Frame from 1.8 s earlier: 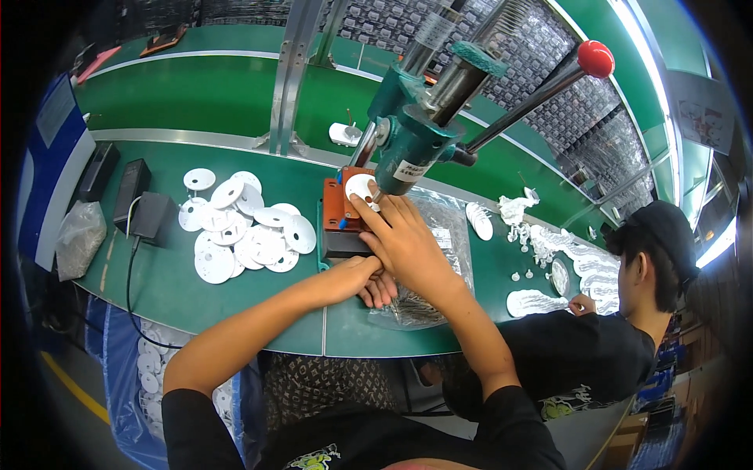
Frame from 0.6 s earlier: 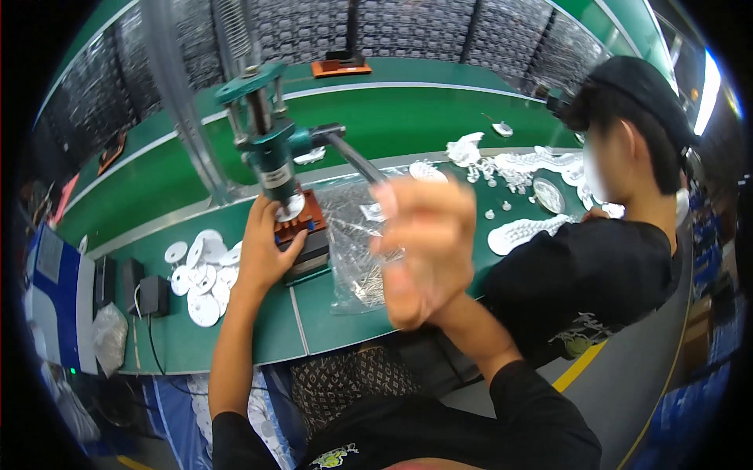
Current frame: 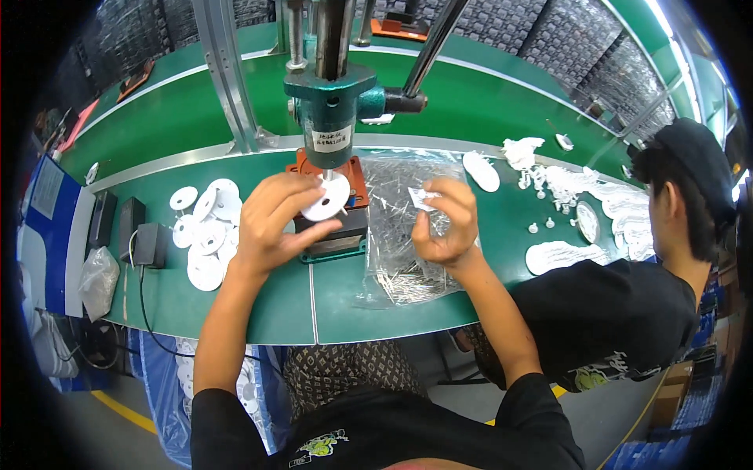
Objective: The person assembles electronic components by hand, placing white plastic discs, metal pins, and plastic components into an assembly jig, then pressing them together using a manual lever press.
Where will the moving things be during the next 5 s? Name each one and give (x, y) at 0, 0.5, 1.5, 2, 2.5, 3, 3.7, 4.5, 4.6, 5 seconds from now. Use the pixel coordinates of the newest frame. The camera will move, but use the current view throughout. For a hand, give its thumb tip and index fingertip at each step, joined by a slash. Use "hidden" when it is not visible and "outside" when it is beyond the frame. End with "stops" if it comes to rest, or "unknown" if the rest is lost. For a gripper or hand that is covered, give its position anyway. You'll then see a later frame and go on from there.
white plastic disc: (326, 195) (385, 218) (487, 179) (491, 184) stops
white plastic disc: hidden hidden (208, 175) (237, 186) (322, 251) (354, 251) (355, 248) (339, 244) (324, 239) (323, 175)
small bunch of metal pins: hidden hidden hidden (388, 272) (417, 263) (394, 234) (409, 263) (408, 268) (405, 279) (400, 292)
left hand: (328, 222)/(314, 196) (318, 248)/(324, 238) (206, 179)/(212, 158) (221, 203)/(237, 173) (343, 283)/(337, 245) (365, 277)/(367, 247) (366, 273)/(367, 242) (356, 275)/(350, 243) (351, 269)/(338, 237) (328, 208)/(318, 176)
right hand: (413, 214)/(427, 202) (385, 228)/(413, 196) (467, 179)/(484, 167) (392, 276)/(395, 268) (400, 262)/(397, 257) (403, 229)/(393, 224) (380, 265)/(380, 252) (382, 287)/(375, 266) (389, 280)/(382, 261) (382, 279)/(378, 273)

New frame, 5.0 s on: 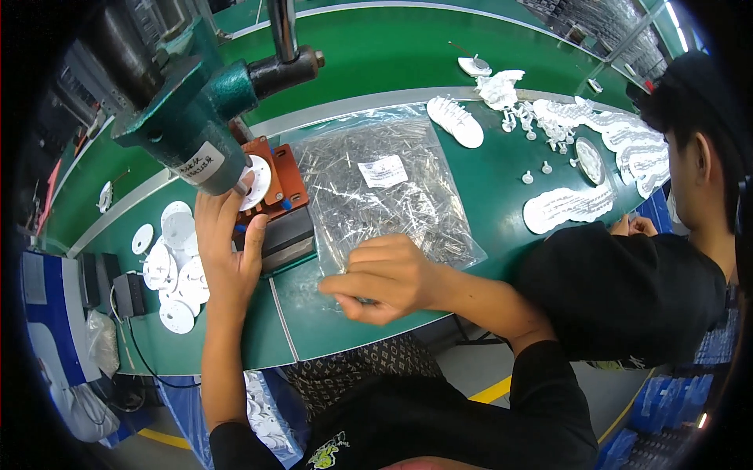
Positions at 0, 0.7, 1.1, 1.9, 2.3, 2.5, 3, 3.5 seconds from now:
press lever with red knob: (282, 28) outside (366, 210) outside stops
white plastic disc: (251, 182) (274, 171) (253, 164) (252, 228) (493, 114) (469, 136) (473, 128) hidden
left hand: (266, 218)/(246, 185) (285, 198)/(255, 172) (261, 192)/(229, 156) (219, 228)/(254, 202) (252, 234)/(276, 225) (227, 273)/(238, 257) (167, 220)/(150, 205) (171, 212)/(164, 212)

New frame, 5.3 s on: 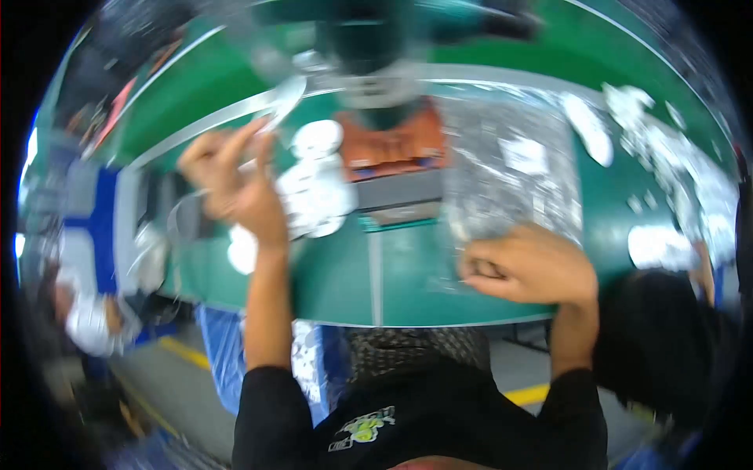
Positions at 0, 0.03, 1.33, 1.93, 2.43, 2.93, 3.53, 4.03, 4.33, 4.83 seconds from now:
press lever with red knob: hidden hidden hidden hidden hidden hidden hidden hidden (612, 248) (590, 212)
white plastic disc: (280, 103) (283, 126) (421, 188) (429, 194) (361, 184) (339, 149) (391, 120) (408, 118) (393, 115) (382, 114)
left hand: (281, 127)/(266, 115) (260, 134)/(249, 125) (434, 229)/(427, 204) (434, 232)/(429, 213) (344, 214)/(333, 177) (323, 164)/(321, 141) (386, 158)/(372, 128) (414, 154)/(391, 109) (390, 143)/(369, 89) (385, 144)/(364, 105)
right hand: (479, 275)/(482, 268) (479, 282)/(480, 273) (461, 209)/(462, 195) (463, 231)/(463, 213) (401, 277)/(402, 227) (448, 223)/(459, 199) (467, 205)/(464, 190) unknown

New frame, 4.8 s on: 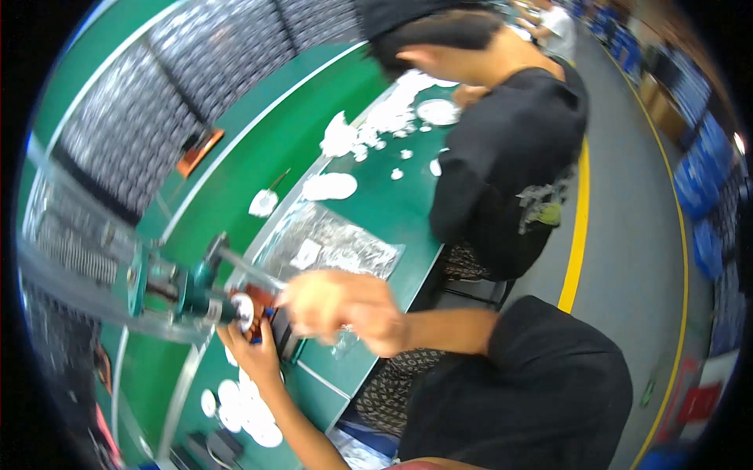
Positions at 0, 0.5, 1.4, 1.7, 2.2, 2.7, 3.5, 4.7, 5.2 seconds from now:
press lever with red knob: (271, 283) (152, 209) stops
white plastic disc: (241, 311) (251, 330) (357, 178) (353, 185) stops
white plastic disc: hidden hidden (237, 351) (235, 359) (208, 346) (208, 363) (261, 348) (264, 338) (258, 337)
left hand: (260, 321)/(234, 314) (265, 336)/(242, 326) (236, 356)/(221, 350) (240, 355)/(230, 350) (206, 347)/(210, 348) (185, 368)/(193, 352) (270, 349)/(262, 347) (293, 339)/(268, 333) (281, 341)/(264, 338)
right hand: (330, 302)/(318, 328) (212, 291)/(192, 224) (347, 186)/(354, 170) (349, 196)/(351, 178) (332, 197)/(336, 183) (349, 322)/(348, 317) (307, 301)/(299, 298) (289, 335)/(282, 327) (291, 345)/(278, 334)

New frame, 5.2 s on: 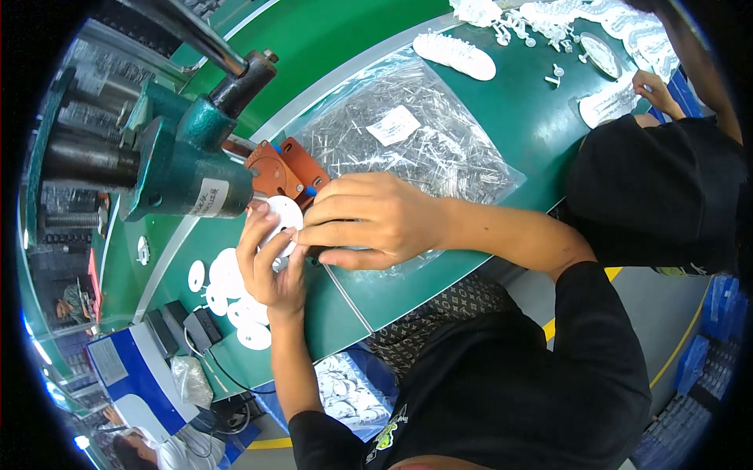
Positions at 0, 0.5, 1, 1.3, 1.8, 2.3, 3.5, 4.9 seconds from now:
press lever with red knob: (194, 33) (194, 33) (194, 33) (194, 33) (140, 7) (314, 155) (268, 9) hidden
white plastic disc: (279, 226) (280, 199) (261, 178) (262, 182) (262, 170) (260, 171) (383, 185) (482, 63)
left hand: (309, 239)/(287, 230) (292, 224)/(277, 210) (284, 209)/(264, 187) (282, 204)/(253, 190) (292, 180)/(252, 174) (276, 194)/(241, 175) (378, 289)/(350, 251) (267, 279)/(242, 236)
right hand: (326, 259)/(312, 239) (332, 247)/(327, 238) (330, 247)/(341, 242) (325, 250)/(306, 244) unknown

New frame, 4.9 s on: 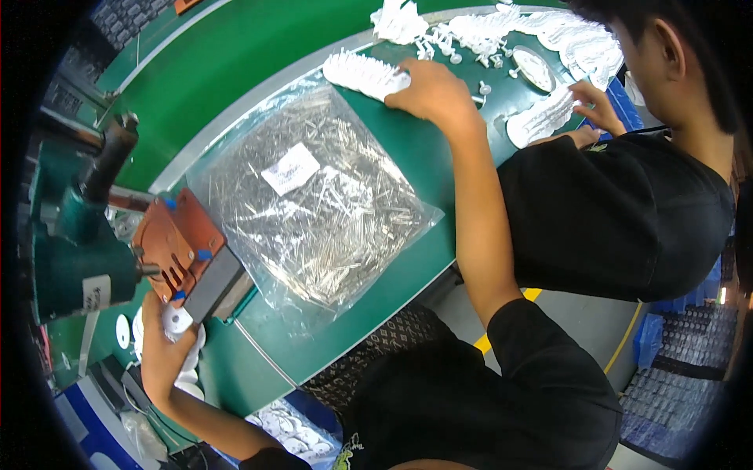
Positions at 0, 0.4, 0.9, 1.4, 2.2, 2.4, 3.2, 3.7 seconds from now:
white plastic disc: (177, 320) (136, 295) (151, 353) (222, 295) (227, 288) (234, 288) (197, 318) (177, 256)
small bunch of metal pins: hidden hidden (308, 272) (305, 265) (299, 291) (290, 297) (297, 288) hidden
left hand: (189, 332)/(159, 289) (140, 302)/(126, 282) (182, 363)/(113, 348) (257, 296)/(207, 279) (270, 292)/(198, 264) (269, 290)/(211, 266) (241, 314)/(188, 300) (209, 273)/(166, 244)
right hand: (389, 100)/(402, 72) (344, 130)/(352, 102) (318, 274)/(312, 253) (307, 279)/(304, 269) (269, 320)/(264, 294) (275, 319)/(274, 295) (267, 291)/(244, 283) (275, 307)/(264, 303)

